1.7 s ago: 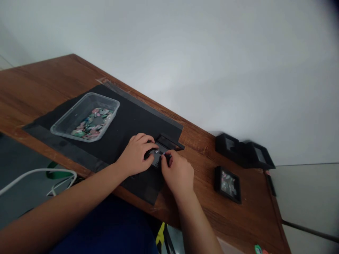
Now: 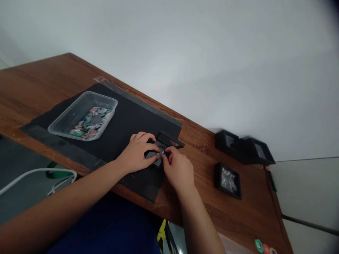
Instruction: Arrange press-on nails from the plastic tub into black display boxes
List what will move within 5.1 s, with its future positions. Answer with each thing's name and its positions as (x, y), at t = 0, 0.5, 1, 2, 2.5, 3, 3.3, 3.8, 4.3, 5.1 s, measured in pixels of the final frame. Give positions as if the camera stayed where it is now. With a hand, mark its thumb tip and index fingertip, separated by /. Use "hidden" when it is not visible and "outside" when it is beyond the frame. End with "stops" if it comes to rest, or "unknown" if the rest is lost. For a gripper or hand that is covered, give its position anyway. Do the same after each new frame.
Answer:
dark patterned press-on nail: (161, 155) (161, 154) (160, 154) (159, 151) (158, 149) stops
left hand: (157, 155)/(159, 153) (160, 152)/(156, 150) (158, 150)/(155, 150) (150, 145)/(153, 137) (152, 146)/(154, 138) (151, 147)/(154, 141) (151, 147)/(154, 143) (145, 144)/(147, 142) (98, 117)/(98, 111) (100, 124)/(101, 117)
right hand: (165, 156)/(165, 153) (165, 157)/(165, 153) (165, 156)/(163, 154) (163, 155)/(163, 153) (161, 154)/(161, 152) (159, 153)/(161, 152) (159, 151)/(161, 150) (158, 151)/(161, 149) (157, 151)/(162, 146) (156, 154)/(158, 148)

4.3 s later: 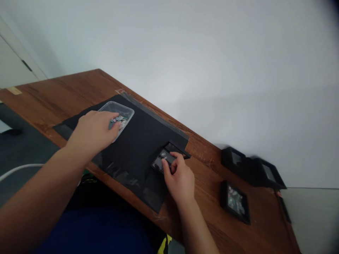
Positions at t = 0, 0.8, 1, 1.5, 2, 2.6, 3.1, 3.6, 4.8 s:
dark glossy press-on nail: hidden hidden (117, 124) (126, 123) (163, 156) (167, 156) (167, 166) (169, 171) (167, 166)
left hand: (119, 124)/(118, 118) (117, 130)/(118, 124) (119, 126)/(119, 119) (130, 124)/(129, 121) (168, 150)/(165, 147) (169, 154)/(168, 151) (151, 147)/(152, 146) (152, 148)/(153, 147) (152, 150)/(153, 149)
right hand: (166, 160)/(170, 156) (164, 163)/(166, 157) (164, 163)/(166, 158) (162, 165)/(163, 162) (163, 163)/(168, 157) (170, 160)/(167, 153) (169, 169)/(169, 162) (172, 175)/(171, 170) (169, 167)/(166, 166)

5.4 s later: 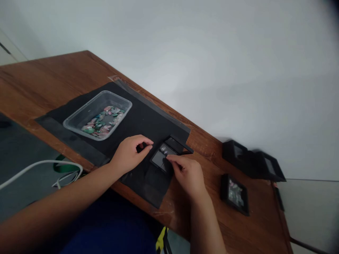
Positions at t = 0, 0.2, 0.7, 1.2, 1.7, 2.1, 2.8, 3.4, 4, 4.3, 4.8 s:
left hand: (151, 146)/(153, 145) (151, 147)/(153, 146) (151, 146)/(153, 145) (151, 147)/(152, 145) (151, 147)/(151, 145) (151, 147)/(151, 145) (154, 153)/(155, 151) (156, 154)/(158, 151) (157, 160)/(158, 155) stops
right hand: (173, 160)/(165, 158) (171, 159)/(165, 155) (171, 159)/(165, 158) (168, 160)/(168, 156) (167, 157)/(167, 150) (166, 157)/(168, 149) (167, 157)/(168, 148) (166, 161)/(164, 154) (158, 165)/(156, 156) (159, 164)/(156, 157) (159, 165)/(158, 159)

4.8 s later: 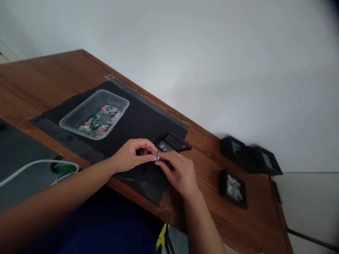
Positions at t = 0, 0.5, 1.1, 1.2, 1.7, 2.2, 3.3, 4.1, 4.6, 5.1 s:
silver-grey press-on nail: (158, 157) (174, 155) (168, 154) stops
left hand: (157, 157)/(156, 153) (154, 152)/(152, 150) (155, 151)/(154, 145) (155, 152)/(154, 145) (156, 156)/(155, 153) (155, 166)/(157, 158) (154, 167)/(161, 155) (155, 166)/(159, 157) (156, 166)/(157, 159) (156, 167)/(160, 155)
right hand: (158, 162)/(157, 156) (174, 158)/(174, 154) (168, 158)/(170, 155) (168, 158)/(170, 154) (161, 163)/(161, 154) (152, 171)/(151, 164) (155, 166)/(153, 162) (156, 167)/(154, 163) (157, 166)/(153, 163) (159, 166)/(153, 161)

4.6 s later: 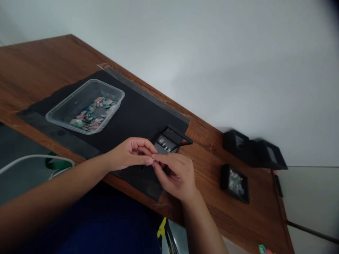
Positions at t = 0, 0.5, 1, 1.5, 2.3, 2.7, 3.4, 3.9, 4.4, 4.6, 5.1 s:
small pale press-on nail: (153, 159) (154, 160) (154, 163) (154, 159) (176, 149) (174, 153) (170, 153) (171, 152) stops
left hand: (154, 162)/(155, 154) (154, 163)/(158, 150) (153, 168)/(157, 152) (154, 165)/(158, 152) (154, 161)/(160, 149) (153, 155)/(158, 149) (154, 158)/(159, 151) (154, 160)/(159, 153) stops
right hand: (155, 162)/(151, 159) (157, 161)/(151, 157) (156, 164)/(157, 161) (157, 161)/(153, 158) (176, 154)/(176, 148) (175, 157)/(175, 154) (171, 157)/(171, 153) (173, 154)/(173, 153) (167, 153)/(169, 145) (167, 151)/(168, 145) (168, 149)/(169, 144)

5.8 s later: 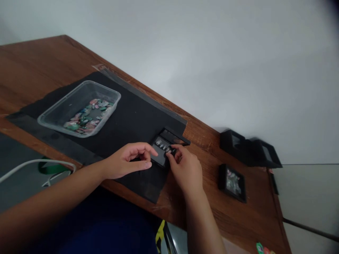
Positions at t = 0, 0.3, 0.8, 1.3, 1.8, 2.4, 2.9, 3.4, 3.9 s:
left hand: (153, 164)/(156, 158) (152, 165)/(156, 159) (152, 164)/(156, 159) (152, 164)/(157, 158) (152, 166)/(156, 159) (152, 164)/(156, 158) (153, 164)/(156, 158) (152, 164)/(155, 159) (140, 160)/(142, 148)

